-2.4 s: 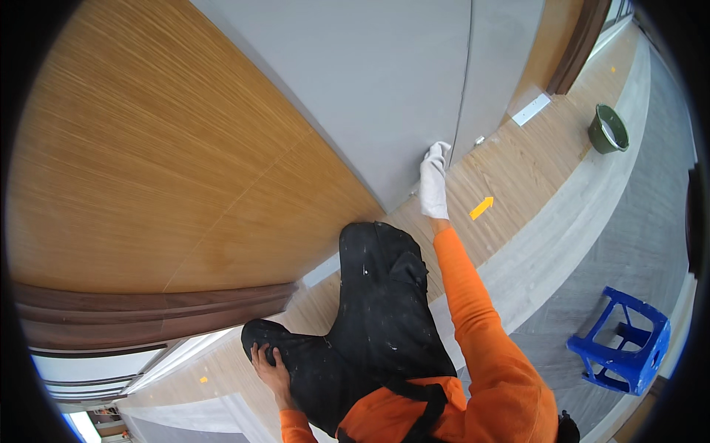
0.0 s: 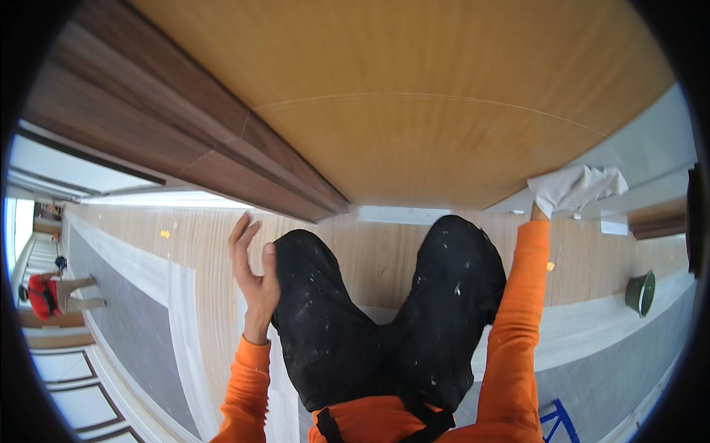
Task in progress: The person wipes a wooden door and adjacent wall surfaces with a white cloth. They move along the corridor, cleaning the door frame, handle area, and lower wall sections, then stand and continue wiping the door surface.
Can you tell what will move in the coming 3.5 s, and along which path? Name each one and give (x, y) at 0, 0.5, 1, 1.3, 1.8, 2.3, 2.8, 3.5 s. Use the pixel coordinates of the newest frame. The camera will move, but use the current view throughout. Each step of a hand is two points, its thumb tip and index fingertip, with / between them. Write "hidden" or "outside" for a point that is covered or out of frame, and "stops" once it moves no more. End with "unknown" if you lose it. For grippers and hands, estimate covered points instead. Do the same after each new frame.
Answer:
white cloth: (575, 187) (520, 205) (630, 86) (622, 60) (520, 155) (476, 172) (490, 184) (479, 216)
left hand: (271, 245)/(259, 224) (328, 254)/(333, 234) (289, 242)/(292, 223) (299, 263)/(303, 243) (451, 436)/(476, 420) (548, 425)/(564, 414) outside/(548, 438) (473, 342)/(486, 324)
right hand: (541, 143)/(557, 134) (541, 185)/(554, 174) (547, 97)/(560, 82) (549, 74)/(560, 64) (493, 133)/(498, 130) (447, 149)/(447, 148) (472, 168)/(470, 168) (499, 214)/(502, 219)

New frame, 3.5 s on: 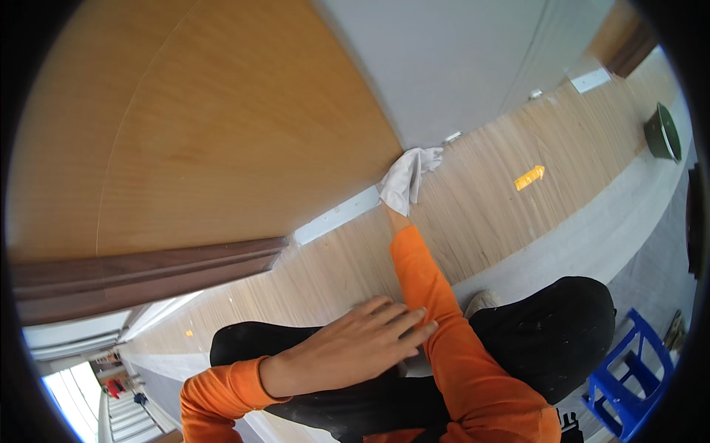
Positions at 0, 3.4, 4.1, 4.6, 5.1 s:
white cloth: (406, 176) (489, 124) (414, 173) (456, 153) (425, 174)
left hand: (415, 359)/(431, 328) (403, 356)/(422, 304) (411, 353)/(429, 304) (404, 350)/(420, 299) (406, 349)/(422, 299)
right hand: (431, 158)/(436, 162) (506, 109)/(520, 107) (417, 169)/(433, 153) (461, 133)/(465, 131) (428, 155)/(444, 148)

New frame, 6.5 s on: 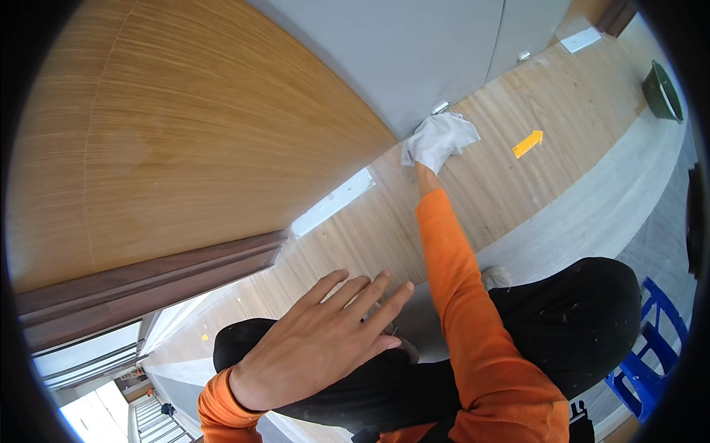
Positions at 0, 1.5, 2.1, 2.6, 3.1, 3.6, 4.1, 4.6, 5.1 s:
white cloth: (438, 140) (445, 131) (432, 136) (428, 143) (431, 157) (444, 141) (438, 144) (446, 137) (448, 134)
right hand: (428, 123)/(443, 118) (443, 113)/(446, 113) (438, 128)/(444, 127) (431, 124)/(432, 124) (425, 133)/(429, 133) (442, 118)/(442, 119) (433, 126)/(433, 125) (440, 118)/(442, 121) (442, 113)/(446, 114)

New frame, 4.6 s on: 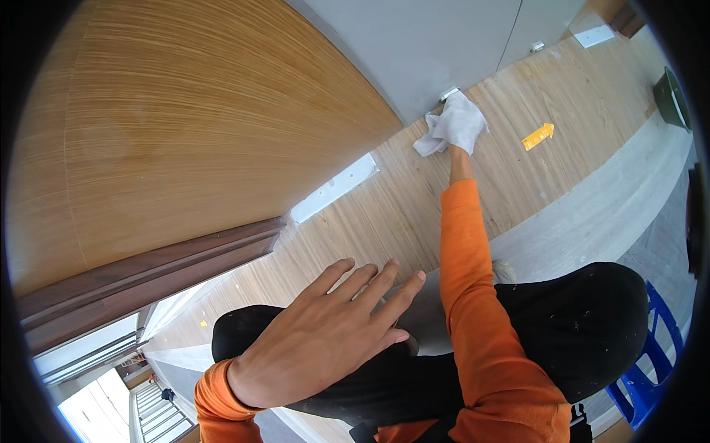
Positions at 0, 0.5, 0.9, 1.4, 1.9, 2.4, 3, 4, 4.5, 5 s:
white cloth: (455, 124) (457, 122) (438, 129) (425, 116) (438, 121) (463, 103) (450, 97) (449, 84) (401, 132) (483, 80)
left hand: (408, 340)/(420, 276) (410, 344)/(420, 280) (410, 349)/(422, 285) (415, 344)/(430, 282) (414, 343)/(428, 282) (418, 340)/(433, 278) (439, 325)/(451, 261) (442, 328)/(460, 265) (449, 321)/(462, 258) unknown
right hand: (449, 105)/(451, 107) (451, 99)/(456, 101) (428, 113)/(432, 113) (461, 107)/(452, 100) (454, 102)/(444, 107) (479, 83)/(475, 88) (461, 74)/(469, 67) (459, 64)/(474, 55) (406, 105)/(418, 98) (482, 53)/(487, 57)

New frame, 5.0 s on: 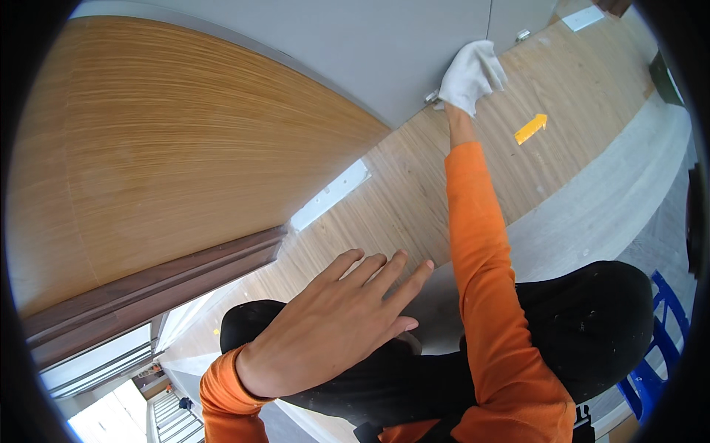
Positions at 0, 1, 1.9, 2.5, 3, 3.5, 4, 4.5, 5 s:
white cloth: (470, 76) (388, 153) (353, 145) (330, 87) outside (371, 108) outside (457, 69) (352, 159)
right hand: (466, 49)/(473, 53) (407, 125)/(404, 138) (356, 110)/(363, 121) (318, 76)/(301, 76) (397, 6)/outside (375, 91)/(397, 71) outside (455, 70)/(467, 62) (330, 155)/(328, 135)

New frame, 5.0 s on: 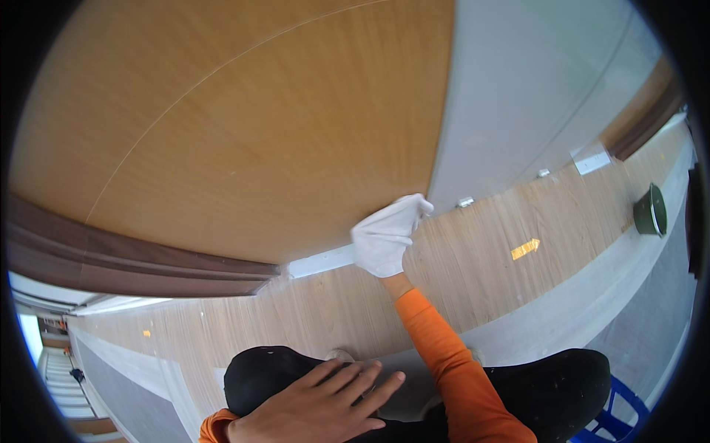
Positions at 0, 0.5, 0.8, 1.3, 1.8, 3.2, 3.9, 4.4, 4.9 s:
white cloth: (387, 234) (296, 199) (326, 237) (303, 76) (314, 230) (360, 207) (331, 264) (406, 246) (396, 237)
left hand: (389, 428)/(403, 374) (349, 431)/(360, 387) outside/(365, 411) outside/(359, 412) outside/(370, 421) outside/(368, 414) outside/(386, 409) unknown
right hand: (369, 223)/(375, 205) (288, 210)/(270, 197) (321, 239)/(322, 215) (281, 148)/(261, 105) (325, 236)/(314, 213) (340, 209)/(339, 194) (331, 252)/(337, 249) (407, 219)/(404, 226) (396, 224)/(401, 225)

